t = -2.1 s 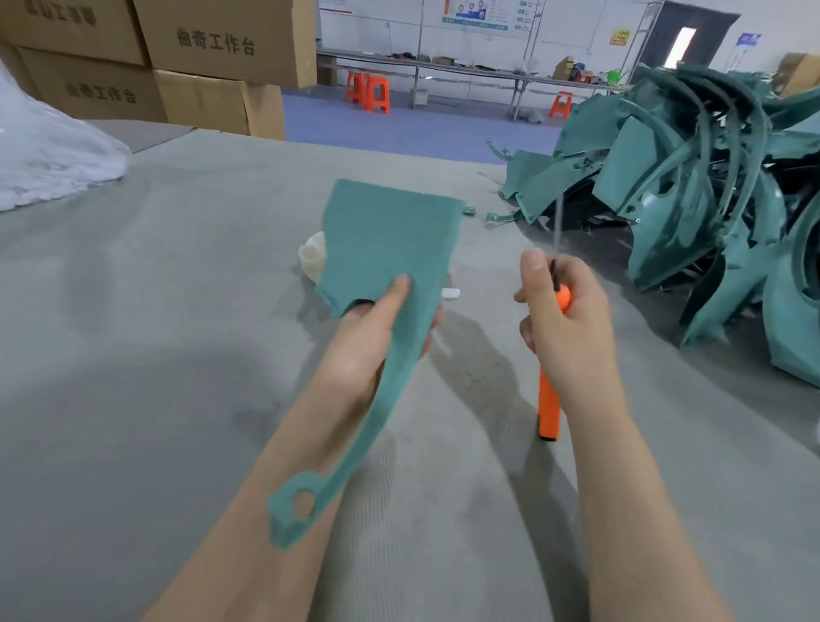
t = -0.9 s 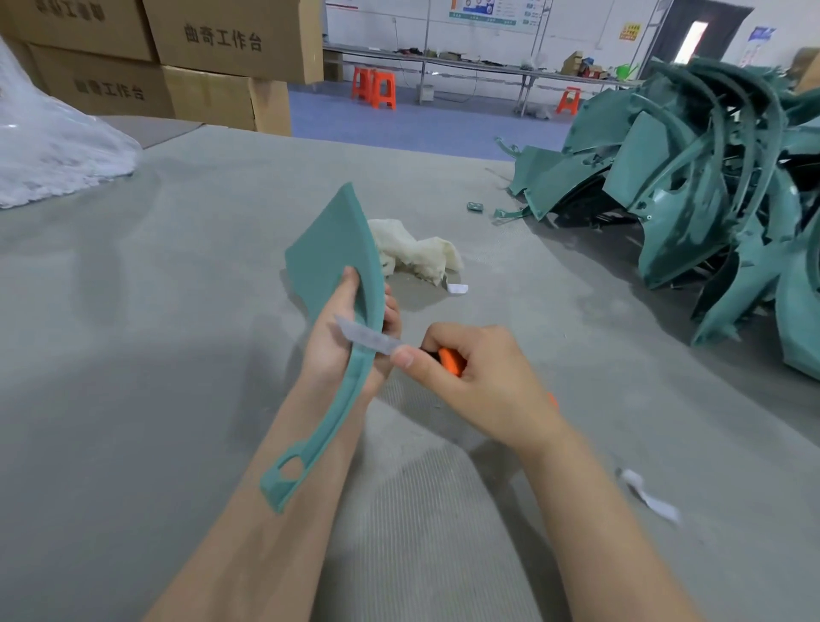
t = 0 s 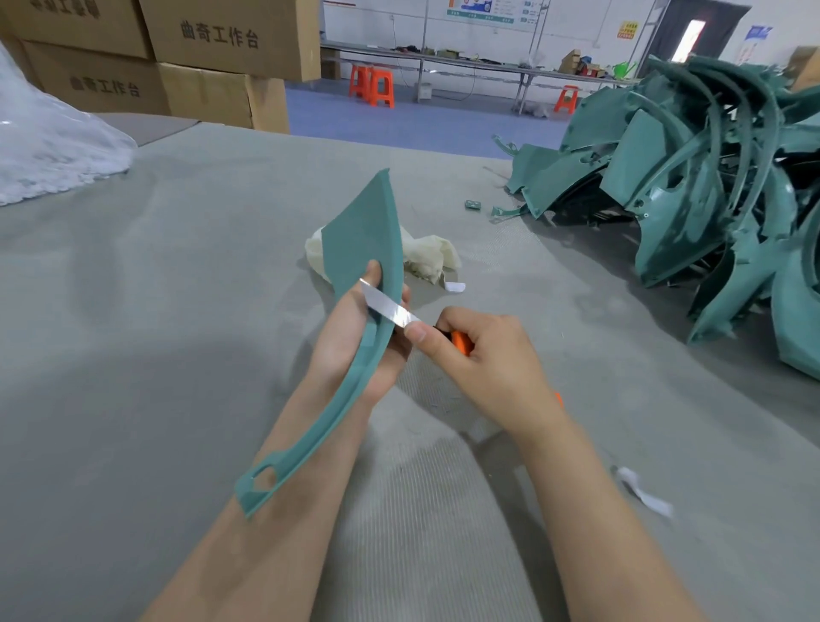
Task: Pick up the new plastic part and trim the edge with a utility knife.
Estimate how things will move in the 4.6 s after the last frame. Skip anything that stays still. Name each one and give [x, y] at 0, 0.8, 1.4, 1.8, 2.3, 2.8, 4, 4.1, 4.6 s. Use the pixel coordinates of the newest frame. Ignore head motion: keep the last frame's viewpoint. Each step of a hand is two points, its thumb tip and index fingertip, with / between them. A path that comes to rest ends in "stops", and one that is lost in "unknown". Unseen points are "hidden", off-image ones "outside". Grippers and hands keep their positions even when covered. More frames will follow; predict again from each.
teal curved plastic part: [377, 280] [402, 290] [424, 306] [365, 278] [283, 269] [274, 266] [263, 262] [263, 261] [270, 247]
orange utility knife: [461, 342] [489, 324] [538, 303] [539, 299] [433, 384] [417, 395] [414, 393] [415, 391] [451, 340]
left hand: [383, 259]/[393, 273] [417, 267]/[430, 286] [444, 285]/[452, 309] [367, 251]/[389, 281] [282, 249]/[314, 254] [279, 247]/[305, 252] [270, 247]/[292, 250] [271, 246]/[296, 249] [277, 242]/[326, 257]
right hand: [413, 328]/[450, 359] [448, 299]/[477, 338] [502, 260]/[532, 321] [508, 261]/[509, 297] [372, 393]/[433, 398] [349, 418]/[412, 407] [340, 412]/[411, 406] [339, 406]/[413, 403] [387, 337]/[430, 348]

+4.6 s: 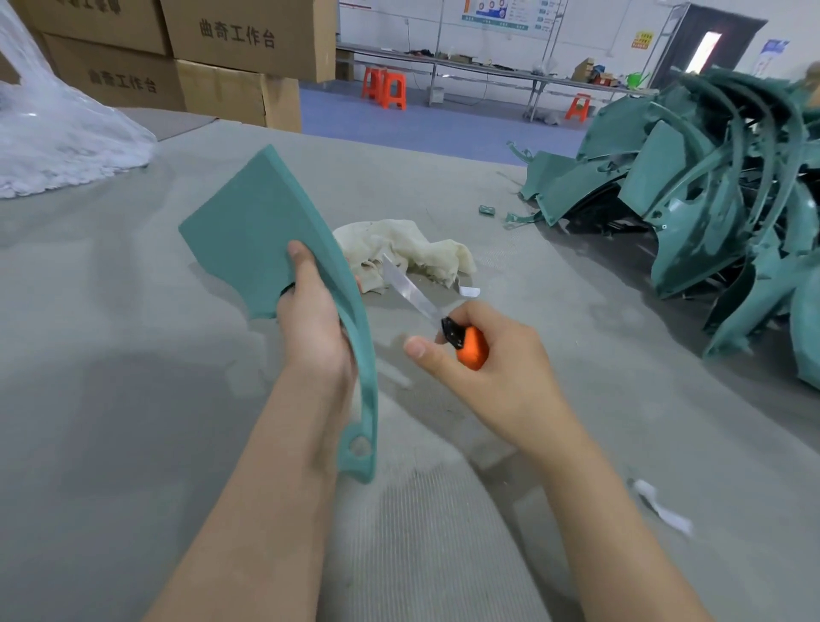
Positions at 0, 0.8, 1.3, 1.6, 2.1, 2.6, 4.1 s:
teal curved plastic part: [292, 246] [306, 220] [379, 215] [357, 225] [336, 248] [345, 248] [316, 247]
orange utility knife: [471, 346] [442, 370] [513, 333] [502, 344] [458, 381] [460, 367] [452, 378]
left hand: [299, 242]/[346, 258] [341, 227]/[365, 247] [413, 257]/[424, 277] [395, 255]/[408, 282] [375, 263]/[383, 284] [384, 268]/[391, 286] [343, 247]/[360, 274]
right hand: [410, 341]/[449, 353] [402, 371]/[424, 391] [475, 316]/[508, 348] [460, 337]/[473, 340] [405, 381]/[456, 398] [415, 361]/[456, 378] [395, 372]/[455, 393]

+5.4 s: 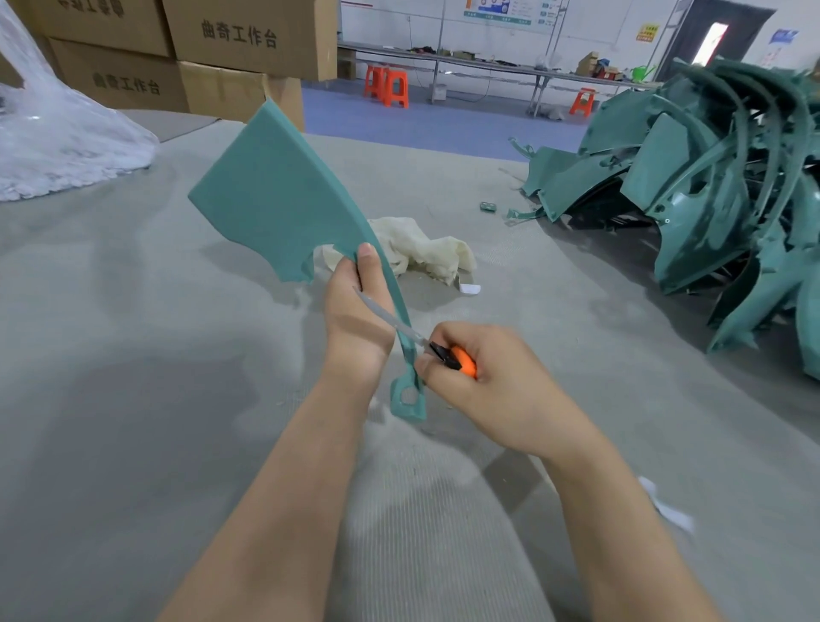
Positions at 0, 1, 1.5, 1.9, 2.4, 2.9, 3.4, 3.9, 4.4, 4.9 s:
teal curved plastic part: [314, 218] [300, 248] [300, 247] [312, 235] [342, 229] [375, 225] [398, 232] [429, 242] [447, 249] [464, 266]
orange utility knife: [463, 363] [452, 379] [451, 374] [458, 365] [473, 354] [481, 346] [491, 339] [510, 330] [517, 328] [538, 317]
left hand: [359, 240]/[380, 273] [334, 248]/[351, 275] [337, 250]/[357, 273] [353, 244]/[373, 271] [383, 250]/[397, 280] [413, 260]/[415, 286] [436, 263]/[456, 304] [455, 275]/[449, 304] [467, 267]/[451, 309] [479, 297]/[455, 311]
right hand: [414, 358]/[449, 381] [409, 381]/[447, 391] [410, 374]/[449, 385] [418, 360]/[451, 371] [428, 343]/[467, 363] [440, 340]/[477, 360] [448, 330]/[485, 351] [475, 316]/[507, 340] [480, 316]/[511, 337] [510, 298]/[537, 330]

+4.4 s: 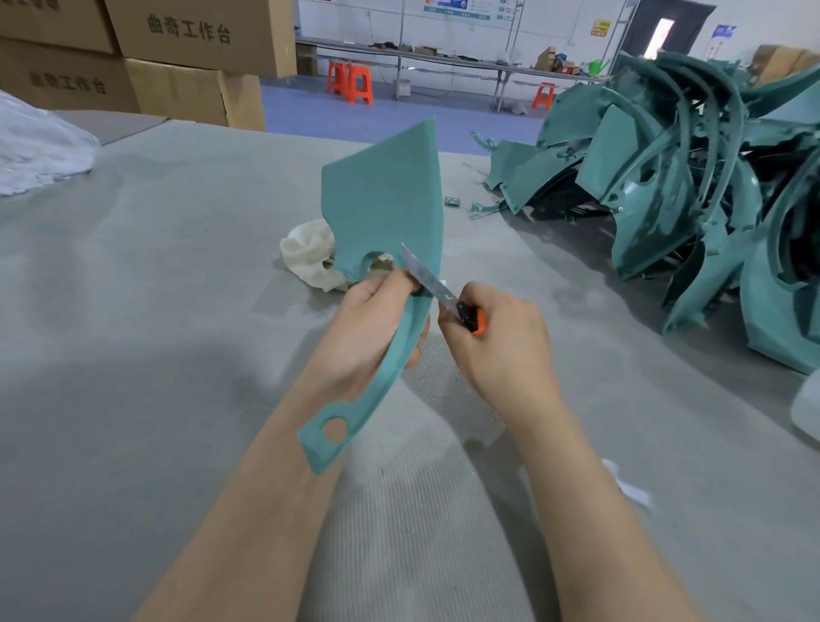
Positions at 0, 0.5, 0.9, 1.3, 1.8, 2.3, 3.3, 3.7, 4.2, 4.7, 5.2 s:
teal curved plastic part: [402, 246] [420, 262] [432, 269] [434, 277] [451, 301] [451, 316] [395, 248] [352, 229] [305, 212] [317, 217] [447, 267]
orange utility knife: [478, 322] [498, 310] [504, 307] [508, 305] [551, 292] [574, 292] [537, 374] stops
left hand: [425, 263]/[409, 307] [438, 293]/[413, 309] [432, 300]/[403, 315] [433, 304]/[401, 319] [457, 353]/[401, 356] [440, 349]/[398, 371] [415, 288]/[402, 322] [388, 268]/[380, 311] [354, 253]/[354, 301] [365, 259]/[360, 306] [450, 318]/[424, 355]
right hand: [443, 311]/[473, 331] [471, 293]/[499, 322] [476, 292]/[503, 319] [481, 291]/[509, 318] [527, 273]/[549, 305] [557, 269]/[570, 304] [487, 323]/[495, 327] [390, 349]/[398, 376] [392, 355]/[386, 371] [437, 334]/[411, 335] [493, 273]/[480, 293]

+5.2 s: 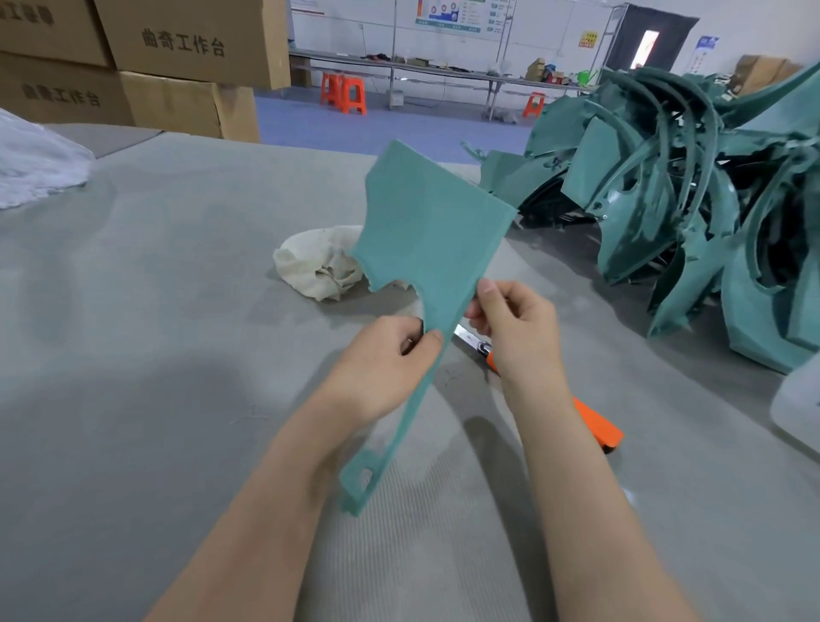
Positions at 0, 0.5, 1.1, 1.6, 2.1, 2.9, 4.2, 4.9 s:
teal curved plastic part: [436, 276] [448, 325] [419, 319] [361, 289] [332, 279] [292, 277] [438, 277] [318, 285]
orange utility knife: [523, 378] [523, 378] [523, 378] [504, 347] [463, 352] [468, 364] [486, 375] [447, 335]
left hand: [439, 325]/[414, 361] [441, 368]/[413, 388] [428, 312]/[433, 334] [363, 282]/[370, 301] [339, 273]/[380, 272] [298, 267]/[334, 260] [432, 292]/[442, 328] [328, 274]/[344, 282]
right hand: [481, 281]/[468, 300] [565, 282]/[541, 279] [515, 277]/[506, 286] [483, 348]/[499, 344] [455, 296]/[419, 324] [449, 309]/[418, 341] [455, 321]/[433, 354] [426, 301]/[425, 340]

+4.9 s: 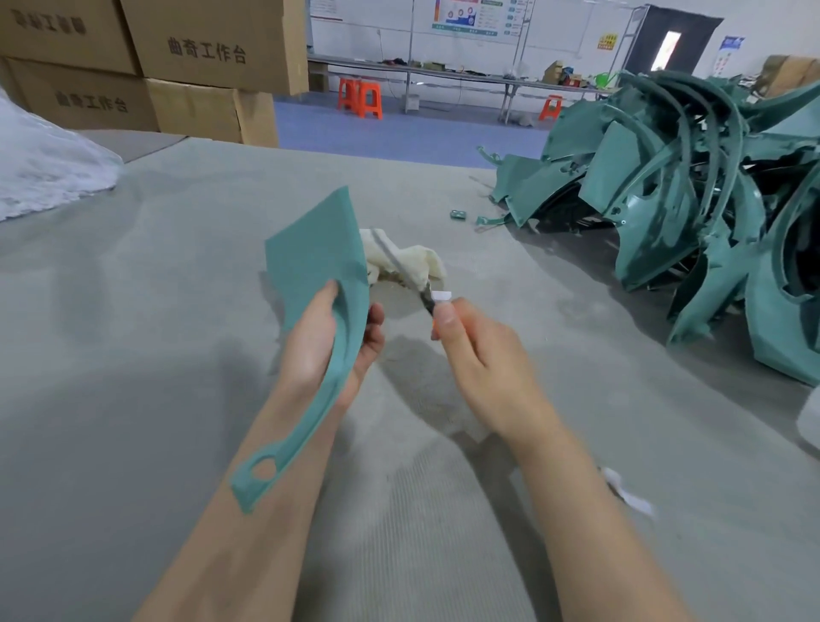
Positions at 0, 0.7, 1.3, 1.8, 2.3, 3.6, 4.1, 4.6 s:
teal curved plastic part: [336, 289] [376, 297] [406, 321] [391, 319] [397, 320] [376, 295] [384, 315] [382, 313]
orange utility knife: [464, 340] [474, 329] [532, 313] [511, 318] [523, 312] [518, 309] [508, 328] [508, 336]
left hand: [345, 278]/[361, 286] [383, 282]/[392, 300] [418, 314]/[422, 327] [405, 308]/[410, 322] [408, 314]/[412, 327] [382, 279]/[397, 300] [396, 305]/[399, 318] [397, 308]/[397, 321]
right hand: [442, 306]/[440, 344] [442, 311]/[475, 353] [511, 281]/[541, 335] [479, 285]/[521, 340] [491, 280]/[530, 340] [531, 271]/[498, 288] [502, 270]/[488, 320] [498, 273]/[483, 323]

